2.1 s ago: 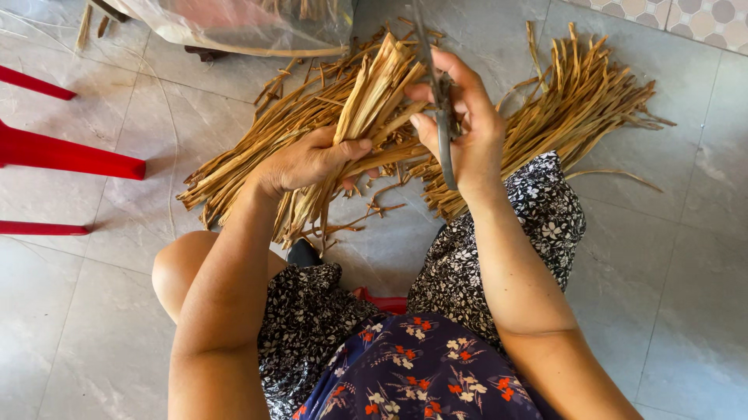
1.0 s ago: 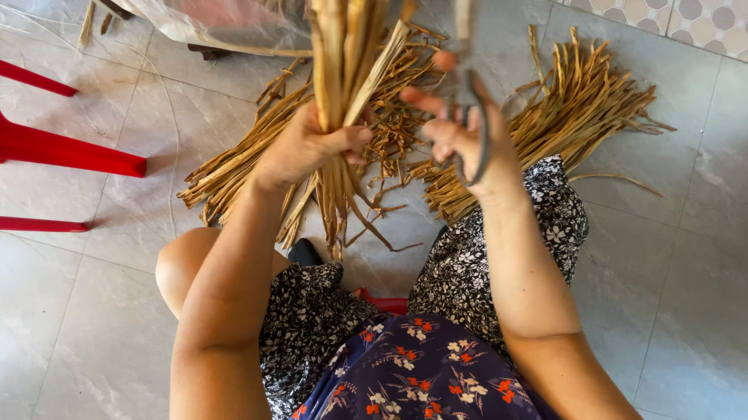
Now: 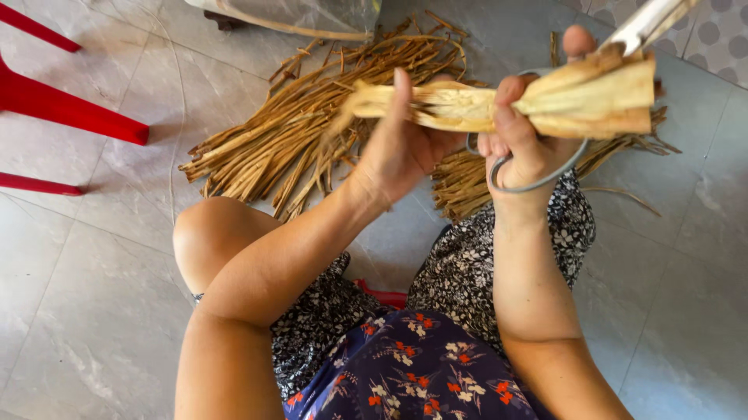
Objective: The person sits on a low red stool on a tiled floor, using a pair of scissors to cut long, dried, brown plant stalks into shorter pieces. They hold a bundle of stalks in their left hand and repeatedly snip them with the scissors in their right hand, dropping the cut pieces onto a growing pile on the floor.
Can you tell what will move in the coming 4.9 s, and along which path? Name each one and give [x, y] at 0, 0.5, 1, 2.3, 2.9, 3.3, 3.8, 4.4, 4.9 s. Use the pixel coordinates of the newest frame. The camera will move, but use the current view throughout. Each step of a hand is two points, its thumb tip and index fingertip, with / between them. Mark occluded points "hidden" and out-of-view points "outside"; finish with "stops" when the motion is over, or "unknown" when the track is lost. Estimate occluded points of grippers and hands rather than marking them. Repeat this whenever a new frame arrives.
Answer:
metal scissors with grey handles: [579, 87] [591, 97] [591, 92] [488, 116] [469, 138] [440, 141] [491, 120] [508, 110] [476, 135]
bundle of long dried brown stalks: [485, 108] [378, 83] [351, 97] [388, 107] [337, 93] [346, 89] [328, 91] [339, 105] [346, 107]
left hand: [400, 82]/[450, 89] outside/[248, 11] outside [387, 135]/[383, 125] [354, 96]/[366, 106] [364, 105]/[356, 122] [341, 103]/[367, 115] [350, 122]/[340, 154] [355, 126]/[335, 157]
right hand: [502, 114]/[567, 55] [550, 118]/[570, 75] [579, 81]/[578, 79] [465, 158]/[479, 105] [448, 184]/[460, 126] [426, 184]/[441, 133] [479, 152]/[467, 116] [490, 144]/[482, 113] [460, 177]/[459, 135]

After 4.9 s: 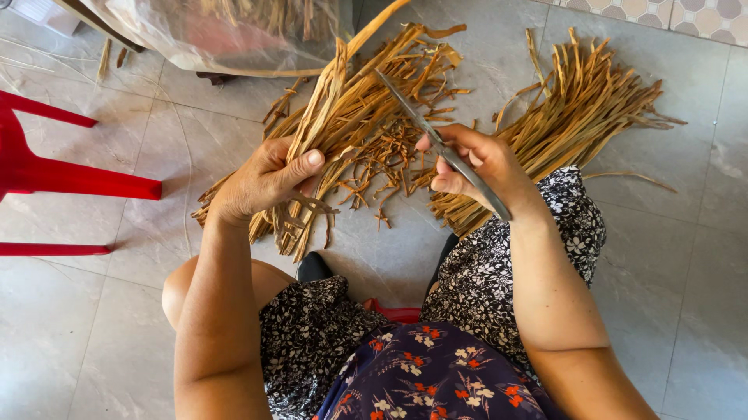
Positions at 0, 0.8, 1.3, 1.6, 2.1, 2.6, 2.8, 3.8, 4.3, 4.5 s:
metal scissors with grey handles: [442, 145] [483, 114] [458, 119] [490, 106] [441, 136] [433, 145] [433, 145] [425, 162] stops
bundle of long dried brown stalks: [310, 138] [306, 140] [305, 142] [284, 130] [276, 131] [281, 130] [276, 128] [288, 126] [282, 126] [279, 127]
left hand: [319, 155]/[308, 185] [315, 158]/[303, 187] [311, 160]/[294, 196] [291, 142]/[315, 157] [288, 142]/[284, 171] [307, 149]/[287, 172] [304, 139]/[302, 147] [318, 133]/[327, 120] [315, 128]/[328, 113] [312, 127]/[327, 113]
right hand: [432, 188]/[427, 147] [471, 144]/[457, 122] [452, 141]/[436, 124] [476, 120]/[465, 110] [433, 168]/[419, 137] [420, 181]/[415, 149] [420, 183]/[418, 148] [422, 181]/[412, 159] [412, 191]/[407, 167] [412, 188]/[407, 166]

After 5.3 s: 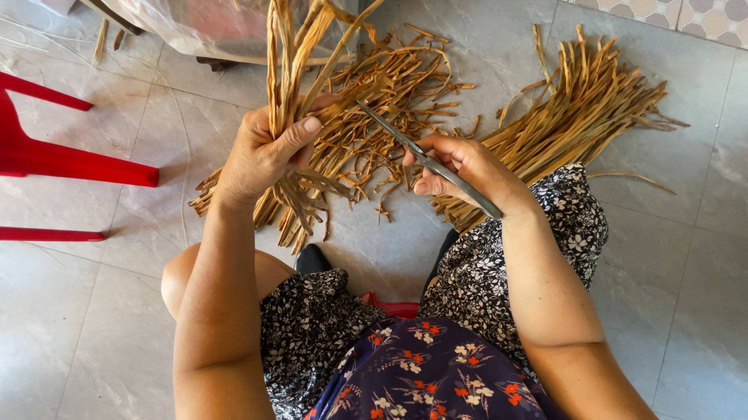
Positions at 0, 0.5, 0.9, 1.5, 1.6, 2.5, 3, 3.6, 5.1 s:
metal scissors with grey handles: [424, 157] [427, 159] [420, 154] [438, 159] [422, 161] [413, 124] [439, 115] [449, 112] [392, 162]
bundle of long dried brown stalks: [285, 117] [293, 120] [297, 120] [235, 116] [244, 118] [296, 127] [290, 128] [287, 127] [252, 116]
left hand: [319, 120]/[333, 100] [322, 130]/[337, 116] [324, 131]/[340, 120] [256, 108]/[278, 87] [263, 110]/[286, 90] [320, 142]/[340, 136] [314, 136]/[335, 131] [311, 142]/[329, 137] [264, 83]/[290, 72]
right hand: [426, 169]/[412, 152] [419, 183]/[409, 158] [412, 185]/[406, 158] [448, 194]/[423, 170] [427, 189]/[403, 168] [427, 141]/[395, 139] [443, 121]/[424, 128] [448, 112]/[428, 122] [392, 175]/[371, 171]

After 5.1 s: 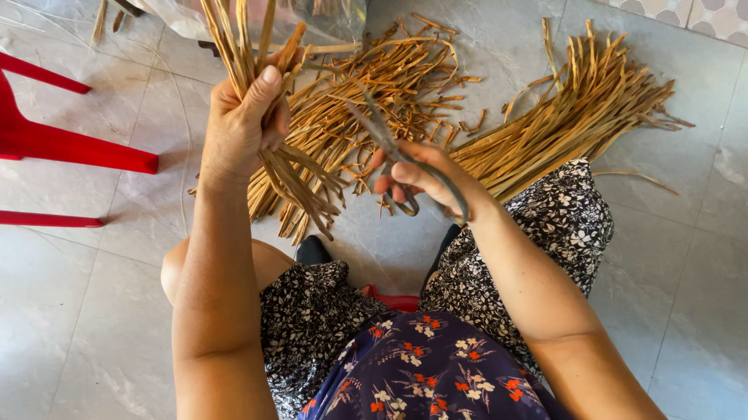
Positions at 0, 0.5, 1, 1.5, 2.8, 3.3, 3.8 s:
metal scissors with grey handles: [397, 155] [391, 139] [415, 106] [439, 99] outside [747, 183] [607, 165]
bundle of long dried brown stalks: [257, 105] [278, 108] [302, 111] [294, 108] [540, 157] [556, 171] hidden
left hand: [270, 71]/[296, 61] [297, 78]/[316, 75] [330, 85]/[342, 80] [319, 73]/[325, 92] [513, 180]/[499, 158] [508, 218]/[492, 193] [396, 179]/[386, 162]
right hand: [397, 168]/[375, 164] [394, 150]/[370, 152] [410, 124]/[399, 121] [414, 120]/[415, 103] outside outside [627, 144]/[614, 128]

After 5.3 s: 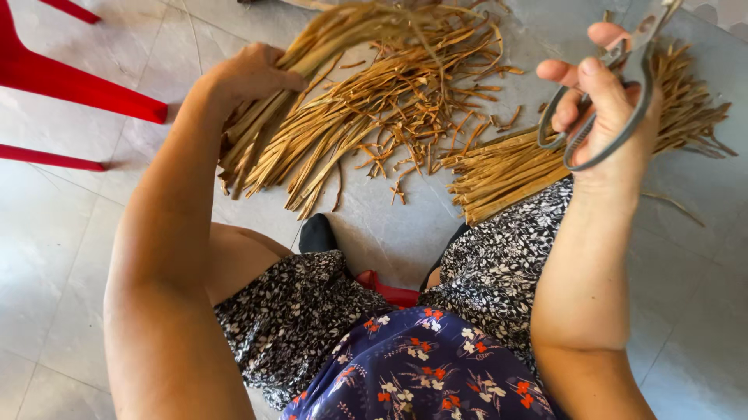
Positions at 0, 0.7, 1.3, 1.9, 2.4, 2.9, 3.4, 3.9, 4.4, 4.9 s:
metal scissors with grey handles: [617, 72] [436, 125] [436, 142] [550, 78] [570, 68] [549, 57] [581, 49] [564, 68] [619, 65] [615, 63]
bundle of thick dried brown stalks: [298, 64] [395, 109] [420, 104] [459, 84] [410, 102] [423, 113] [426, 115] [433, 127] [396, 121] [383, 123]
left hand: [300, 84]/[294, 73] [385, 53]/[408, 71] [390, 53]/[448, 78] [464, 149]/[466, 109] [424, 98]/[438, 87] [446, 132]/[454, 117] [444, 139]/[449, 120] [440, 140]/[453, 135] [414, 149]/[416, 140] [403, 149]/[409, 137]
right hand: [592, 60]/[599, 37] [407, 162]/[436, 76] [409, 144]/[427, 107] [502, 96]/[520, 48] [517, 75]/[557, 43] [493, 78]/[534, 45] [527, 66]/[573, 28] [502, 84]/[524, 41] [558, 93]/[589, 26] [548, 84]/[563, 57]

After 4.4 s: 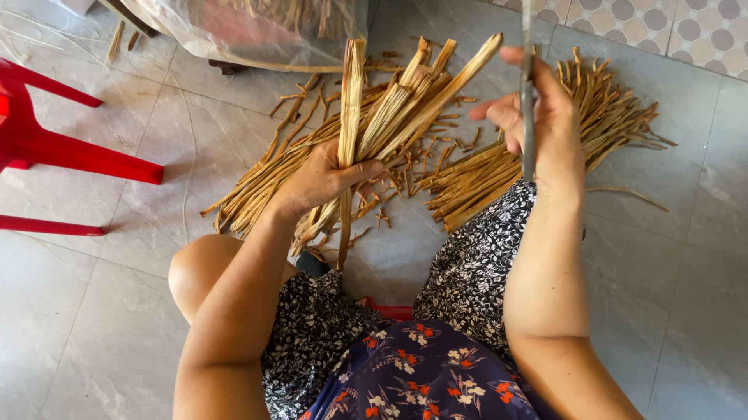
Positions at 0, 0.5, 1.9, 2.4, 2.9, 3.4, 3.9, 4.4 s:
metal scissors with grey handles: [527, 84] [525, 83] [420, 116] [403, 88] [470, 69] [453, 90] [458, 100] [441, 79]
bundle of thick dried brown stalks: [362, 146] [351, 149] [361, 144] [356, 148] [372, 155] [339, 164] [323, 148] [332, 150]
left hand: [380, 168]/[381, 161] [371, 169]/[375, 159] [376, 145]/[359, 129] [375, 154]/[359, 113] [383, 170]/[373, 133] [359, 178]/[355, 158] [354, 142]/[355, 123] [358, 159]/[362, 138]
right hand: [485, 109]/[500, 58] [477, 104]/[487, 82] [382, 132]/[399, 109] [378, 117]/[404, 76] [435, 88]/[462, 47] [434, 132]/[443, 75] [432, 128]/[439, 99] [395, 110]/[412, 88]

